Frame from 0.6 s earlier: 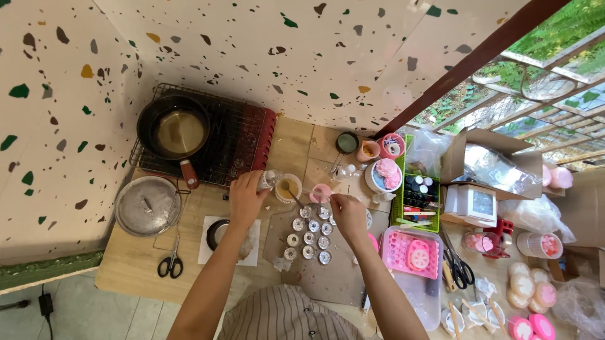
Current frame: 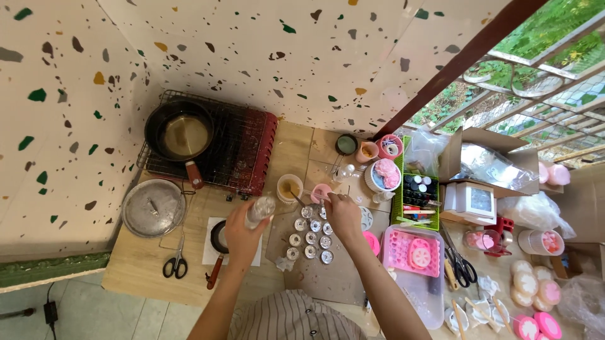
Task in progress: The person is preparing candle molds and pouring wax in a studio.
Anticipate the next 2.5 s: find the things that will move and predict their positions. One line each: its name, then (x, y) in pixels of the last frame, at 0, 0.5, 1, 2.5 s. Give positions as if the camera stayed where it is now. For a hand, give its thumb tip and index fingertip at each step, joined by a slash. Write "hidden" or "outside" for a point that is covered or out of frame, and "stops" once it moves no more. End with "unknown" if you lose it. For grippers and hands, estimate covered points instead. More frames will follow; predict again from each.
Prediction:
clear bottle: (260, 211) (258, 254) (269, 264) (315, 251)
thin stirring stick: (323, 198) (323, 202) hidden (342, 202)
left hand: (268, 219)/(254, 203) (267, 261)/(250, 246) (279, 274)/(260, 258) (322, 261)/(306, 243)
right hand: (326, 202)/(328, 198) (324, 205)/(324, 201) (324, 209)/(320, 203) (363, 255)/(366, 250)

